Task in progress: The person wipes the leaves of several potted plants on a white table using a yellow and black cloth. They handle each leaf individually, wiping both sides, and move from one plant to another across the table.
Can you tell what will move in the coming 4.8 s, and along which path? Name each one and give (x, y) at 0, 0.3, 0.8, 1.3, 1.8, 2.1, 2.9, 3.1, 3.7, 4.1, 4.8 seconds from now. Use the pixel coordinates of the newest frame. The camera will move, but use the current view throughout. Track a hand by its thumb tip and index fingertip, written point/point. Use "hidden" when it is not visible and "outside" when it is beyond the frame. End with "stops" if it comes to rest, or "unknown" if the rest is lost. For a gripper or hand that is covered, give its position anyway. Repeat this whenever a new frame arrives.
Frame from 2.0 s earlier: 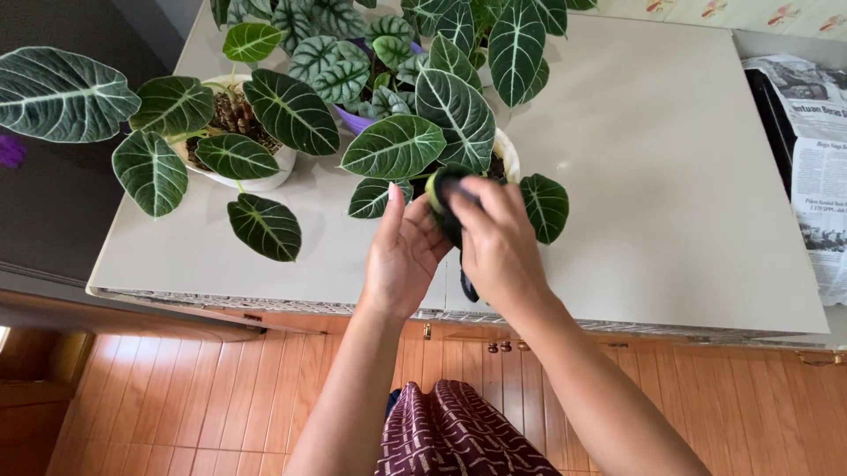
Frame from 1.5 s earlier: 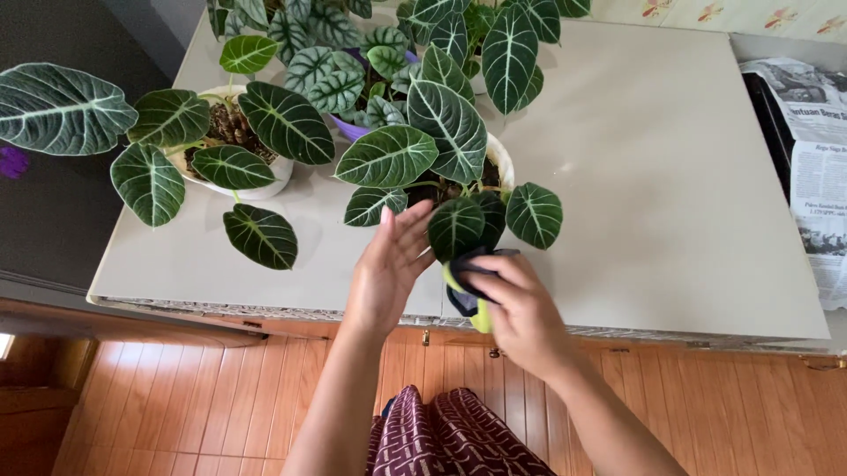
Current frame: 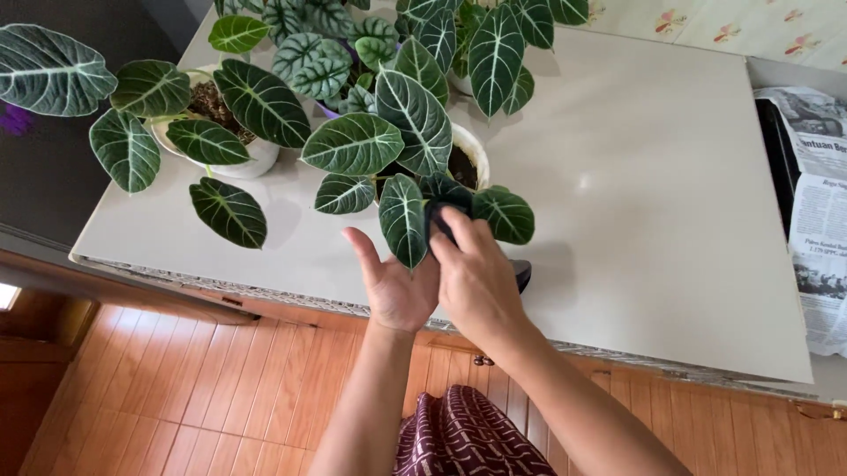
yellow and black cloth: (443, 222) (453, 180) (441, 178) (440, 171) (430, 228) (439, 207) (571, 255) (545, 254) (506, 242) (532, 268) (483, 259)
dark-leaved plant in white pot: (426, 161) (426, 161) (426, 161) (426, 161) (426, 161) (426, 161) (426, 161) (426, 161) (426, 161) (426, 161) (445, 174)
left hand: (342, 234)/(429, 191) (344, 232)/(442, 188) (347, 219)/(430, 193) (353, 208)/(429, 181) (345, 207)/(426, 188) (337, 199)/(424, 186) (497, 271)/(483, 263) (490, 226)/(492, 216) (455, 212)/(484, 184) (326, 232)/(362, 229) (327, 149)/(382, 150)
right hand: (446, 254)/(430, 230) (456, 228)/(437, 192) (433, 236)/(417, 194) (441, 228)/(423, 182) (453, 243)/(426, 215) (436, 262)/(409, 235) (596, 236)/(606, 206) (563, 232)/(560, 203) (526, 271)/(492, 249) (565, 208)/(560, 193) (504, 175)/(494, 158)

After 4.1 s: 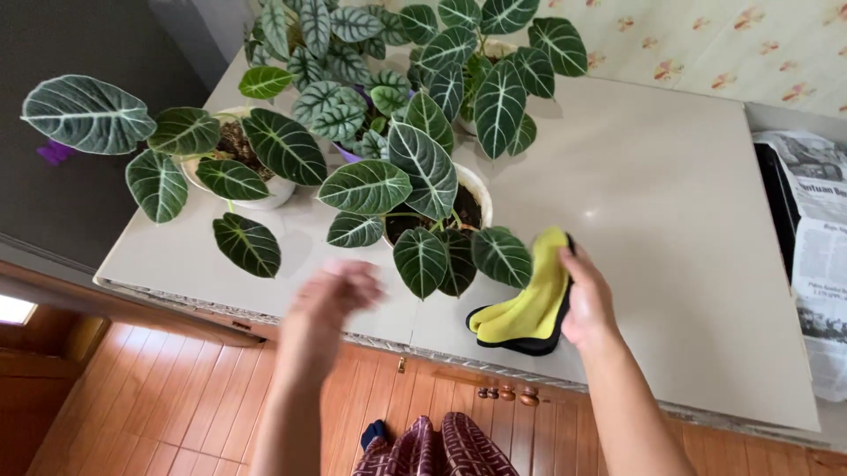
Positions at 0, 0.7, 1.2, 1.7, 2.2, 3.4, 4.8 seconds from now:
yellow and black cloth: (532, 307) (484, 297) (577, 258) (586, 259) (423, 216) (308, 255) (600, 334)
dark-leaved plant in white pot: (434, 212) (448, 214) (597, 161) (609, 170) stops
long-stemmed plant in cream pot: (238, 156) (238, 156) (238, 156) (238, 156) (238, 156) (275, 191) (468, 215)
left hand: (335, 270)/(369, 267) (339, 190)/(390, 190) (485, 109)/(541, 131) (488, 126)/(523, 146) (353, 168)/(358, 169) (130, 199)/(184, 191) (457, 336)/(471, 319)
right hand: (563, 250)/(559, 234) (505, 218)/(496, 201) (649, 182)/(636, 171) (640, 214)/(627, 205) (421, 183)/(429, 174) (313, 190)/(339, 179) (651, 321)/(657, 295)

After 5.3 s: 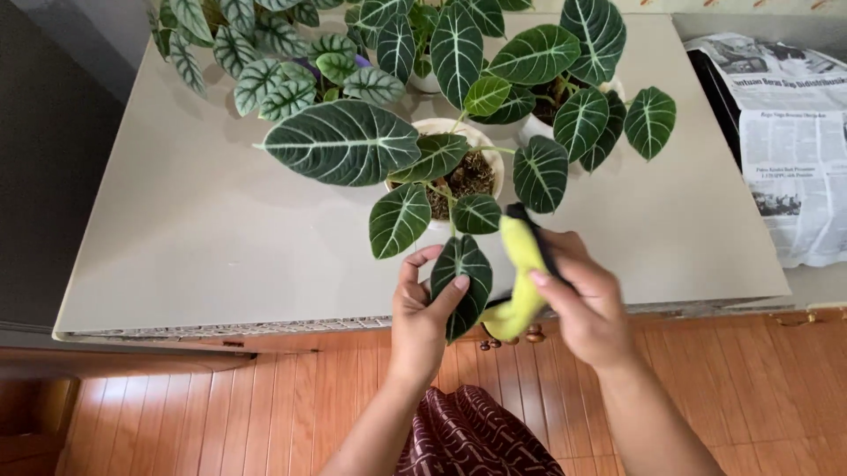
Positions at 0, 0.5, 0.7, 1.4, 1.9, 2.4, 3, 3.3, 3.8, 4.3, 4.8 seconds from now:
yellow and black cloth: (523, 271) (471, 294) (472, 266) (488, 232) (495, 329) (386, 283) (383, 252) (380, 239) (389, 255) (384, 288) (385, 274)
left hand: (466, 282)/(445, 256) (392, 262)/(465, 240) (399, 261)/(472, 234) (416, 280)/(483, 248) (407, 300)/(445, 261) (390, 223)/(385, 200) (327, 204)/(387, 196) (320, 216)/(382, 213) (318, 210)/(397, 203) (309, 216)/(391, 204) (311, 221)/(393, 209)
right hand: (533, 270)/(518, 249) (480, 336)/(458, 319) (484, 287)/(459, 279) (497, 263)/(479, 248) (516, 352)/(497, 329) (398, 259)/(405, 217) (401, 255)/(374, 229) (392, 265)/(363, 238) (398, 232)/(377, 191) (401, 286)/(371, 262) (396, 309)/(371, 281)

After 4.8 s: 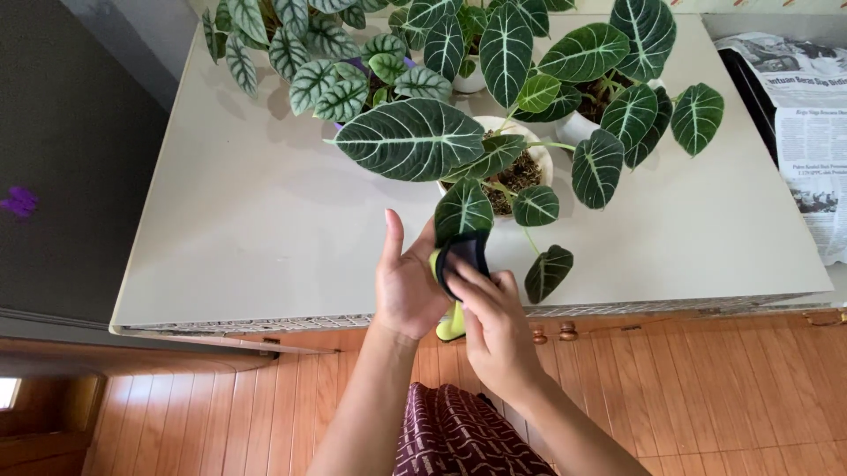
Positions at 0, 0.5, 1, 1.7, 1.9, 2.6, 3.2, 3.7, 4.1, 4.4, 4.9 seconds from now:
yellow and black cloth: (458, 264) (461, 237) (459, 213) (409, 180) (408, 152) (369, 166) (363, 251) (352, 236) (341, 239) (336, 244) (425, 220)
silvery plant in purple pot: (371, 85) (371, 85) (371, 85) (371, 85) (371, 85) (371, 85) (365, 92) (322, 118) (224, 165) (233, 168) (233, 168)
left hand: (389, 212)/(464, 201) (394, 207)/(464, 189) (401, 208)/(464, 188) (341, 112)/(386, 93) (331, 125)/(392, 108) (319, 150)/(385, 135) (346, 124)/(324, 111) (296, 151)/(295, 135) (197, 205)/(199, 187) (188, 197)/(185, 211) (318, 114)/(368, 95)
right hand: (468, 299)/(444, 271) (465, 273)/(444, 241) (461, 241)/(448, 204) (428, 149)/(425, 102) (414, 166)/(411, 117) (381, 209)/(348, 180) (380, 212)/(376, 194) (364, 191)/(366, 172) (346, 196)/(346, 172) (349, 211)/(346, 185) (455, 178)/(464, 135)

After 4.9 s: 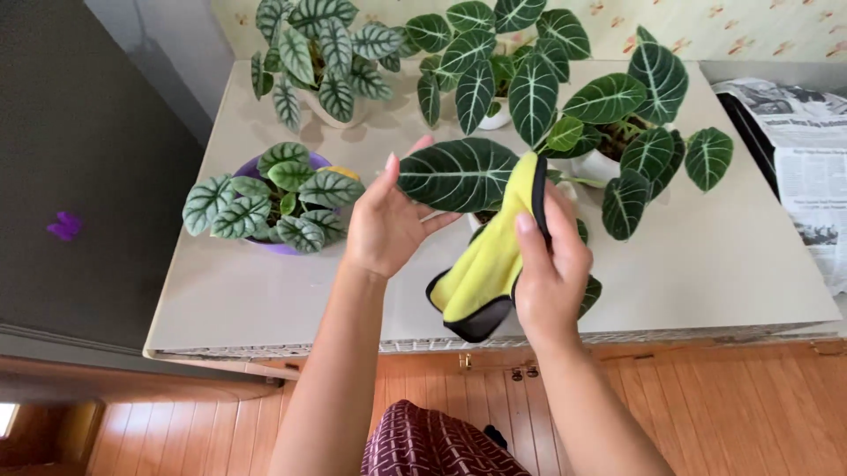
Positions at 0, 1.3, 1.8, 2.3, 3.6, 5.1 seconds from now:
yellow and black cloth: (492, 254) (450, 232) (425, 217) (446, 273) (553, 276) (536, 167)
left hand: (393, 157)/(431, 139) (373, 185)/(446, 179) (372, 187)/(448, 179) (378, 164)/(437, 168) (512, 243)/(492, 210) (466, 194)/(523, 163)
right hand: (523, 216)/(531, 178) (463, 207)/(453, 182) (427, 245)/(405, 213) (462, 277)/(450, 253) (593, 226)/(580, 209) (534, 198)/(521, 171)

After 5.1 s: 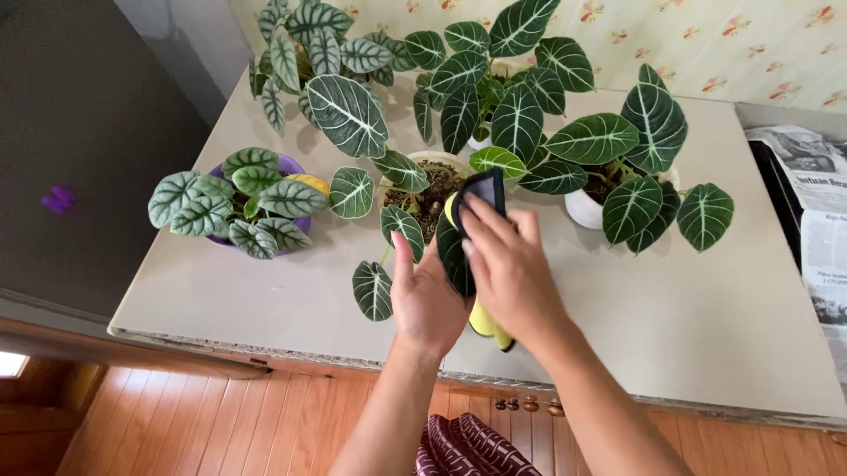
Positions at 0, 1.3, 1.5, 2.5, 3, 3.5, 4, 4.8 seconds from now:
yellow and black cloth: (476, 212) (472, 220) (462, 276) (514, 299) (541, 232) (505, 167) (520, 216) (567, 227)
left hand: (391, 232)/(466, 204) (386, 240)/(462, 217) (377, 238)/(454, 213) (444, 242)/(439, 224) (508, 158)/(498, 135) (519, 94)/(502, 140) (510, 92)/(503, 153) (468, 118)/(468, 134)
right hand: (471, 245)/(460, 214) (470, 254)/(453, 224) (472, 311)/(451, 290) (541, 278)/(537, 257) (573, 200)/(571, 177) (504, 184)/(497, 153) (545, 180)/(534, 152) (596, 208)/(597, 177)

